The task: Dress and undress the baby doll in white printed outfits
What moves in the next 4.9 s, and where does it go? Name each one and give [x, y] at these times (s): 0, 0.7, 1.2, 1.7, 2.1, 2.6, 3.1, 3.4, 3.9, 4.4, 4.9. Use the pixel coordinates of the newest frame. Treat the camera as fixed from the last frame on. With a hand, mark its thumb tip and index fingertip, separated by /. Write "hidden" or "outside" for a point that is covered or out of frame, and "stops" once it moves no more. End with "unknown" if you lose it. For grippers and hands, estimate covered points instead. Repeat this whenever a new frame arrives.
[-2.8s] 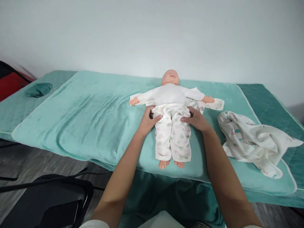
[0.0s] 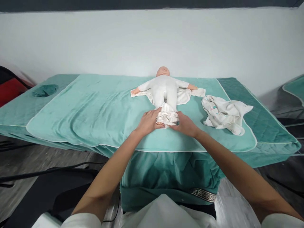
baby doll: [164, 89] [164, 89] [164, 89] [164, 89] [164, 89] [163, 89] [150, 78] [122, 79] [118, 79] stops
white baby pants with small green print: [167, 118] [171, 109] [173, 110] [166, 107] [146, 102] [140, 112] [140, 112] [140, 112] [140, 112] [144, 112] [140, 99]
white baby shirt with small green print: [183, 96] [183, 96] [183, 96] [183, 96] [183, 96] [183, 96] [183, 96] [183, 96] [183, 96] [166, 93] [166, 109]
left hand: [165, 127]/[161, 109] [159, 106]/[160, 101] [160, 43]/[150, 67] [152, 72]/[137, 77] [129, 75]/[125, 77] [158, 91]/[159, 94] [141, 70]/[148, 77] [115, 73]/[120, 80] [112, 80]/[110, 82] [147, 98]/[149, 97] [136, 74]/[133, 70]
right hand: [169, 127]/[173, 117] [186, 76]/[181, 96] [192, 40]/[190, 62] [172, 76]/[181, 79] [133, 71]/[134, 73] [163, 79]/[168, 73] [147, 65]/[149, 69] [124, 66]/[126, 66] [149, 75]/[153, 80] [153, 81]/[153, 82] [151, 82]/[153, 71]

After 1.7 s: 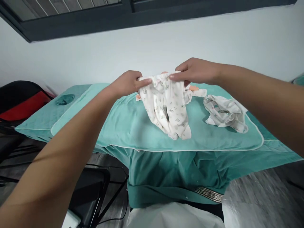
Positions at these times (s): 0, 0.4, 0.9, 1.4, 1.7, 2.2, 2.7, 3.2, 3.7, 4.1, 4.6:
baby doll: [165, 91] [165, 91] [165, 91] [152, 82] [128, 85] [124, 86] stops
white baby pants with small green print: [166, 106] [149, 104] [145, 113] [145, 113] [145, 113] [145, 113] [148, 114] [142, 100] [123, 92] [96, 136] [70, 192]
white baby shirt with small green print: [189, 96] [189, 96] [189, 96] [189, 96] [189, 96] [189, 96] [165, 93] [159, 106] [94, 130] [86, 147] [69, 198]
left hand: [152, 77]/[140, 83] [133, 82]/[130, 84] [160, 94]/[161, 96] [144, 76]/[150, 82] [122, 81]/[126, 86] [119, 87]/[118, 89] [150, 101]/[152, 99] [138, 80]/[136, 77] [140, 92]/[121, 67] [91, 132]/[92, 124] [63, 188]/[62, 183]
right hand: [169, 80]/[178, 81] [137, 78]/[137, 80] [164, 83]/[169, 76] [150, 71]/[152, 74] [129, 74]/[131, 74] [152, 80]/[156, 84] [155, 85]/[155, 86] [151, 86]/[152, 76] [125, 85]/[127, 89] [140, 116]/[133, 111] [169, 115]/[168, 114]

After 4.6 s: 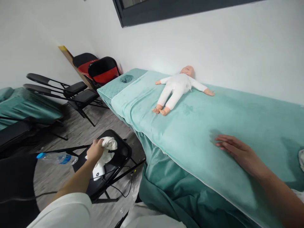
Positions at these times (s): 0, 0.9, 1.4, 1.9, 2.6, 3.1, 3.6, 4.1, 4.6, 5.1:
white baby shirt with small green print: [105, 155] [110, 149] stops
white baby shirt with teal print: [302, 158] [302, 158] outside [277, 143] [275, 153] [259, 150] [262, 152] [261, 154] [254, 150] [255, 157]
white baby pants with teal print: outside outside outside [286, 144] [250, 151] outside outside outside outside outside
left hand: [104, 145]/[105, 141] [179, 150]/[180, 142] [260, 147]/[258, 139] [247, 132]/[248, 129] [245, 136]/[244, 133] [238, 129]/[236, 124] [240, 132]/[236, 127] [239, 135]/[236, 129] [243, 125]/[238, 118] [265, 124]/[269, 125]
right hand: [224, 143]/[218, 138] [303, 181]/outside outside [301, 121]/[297, 127] [244, 158]/[247, 150] outside outside outside outside [276, 122]/[289, 133]

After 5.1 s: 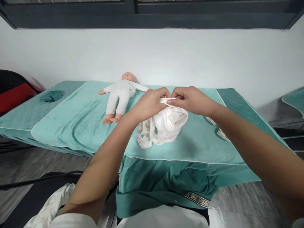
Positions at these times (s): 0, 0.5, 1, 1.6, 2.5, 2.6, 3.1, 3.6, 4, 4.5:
white baby shirt with teal print: [165, 124] [172, 106] [174, 112] [170, 112] [165, 111] [165, 110] [164, 108] stops
left hand: [167, 103]/[169, 103] [152, 97]/[155, 94] [157, 101]/[157, 100] [148, 99]/[145, 102] [159, 104]/[156, 97] [158, 103]/[155, 96] [157, 99]/[154, 94] [158, 105]/[158, 102] [160, 115]/[157, 120] [158, 115]/[156, 120]
right hand: [168, 101]/[176, 104] [186, 104]/[190, 106] [194, 98]/[183, 95] [197, 99]/[192, 99] [169, 104]/[169, 98] [169, 102]/[170, 98] [166, 99]/[169, 94] [171, 102]/[173, 98] [171, 106]/[169, 104] [174, 113]/[179, 118]

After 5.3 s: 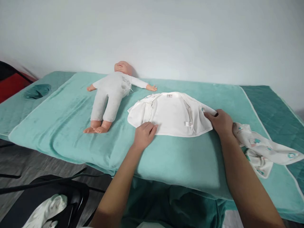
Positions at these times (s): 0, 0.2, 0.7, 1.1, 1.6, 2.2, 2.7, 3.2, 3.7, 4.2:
left hand: [156, 126]/[152, 133] [156, 125]/[152, 133] [155, 124]/[152, 132] [156, 124]/[153, 131] [154, 122]/[152, 129] [130, 116]/[128, 112] [129, 107]/[130, 105] [127, 107]/[121, 103] [136, 116]/[134, 113] [124, 116]/[125, 111]
right hand: [206, 113]/[213, 115] [214, 107]/[220, 109] [211, 108]/[211, 105] [197, 114]/[193, 109] [181, 126]/[188, 130] [162, 107]/[168, 100] [159, 110]/[163, 102] [153, 108]/[154, 100] [145, 124]/[148, 113] [150, 149]/[148, 133]

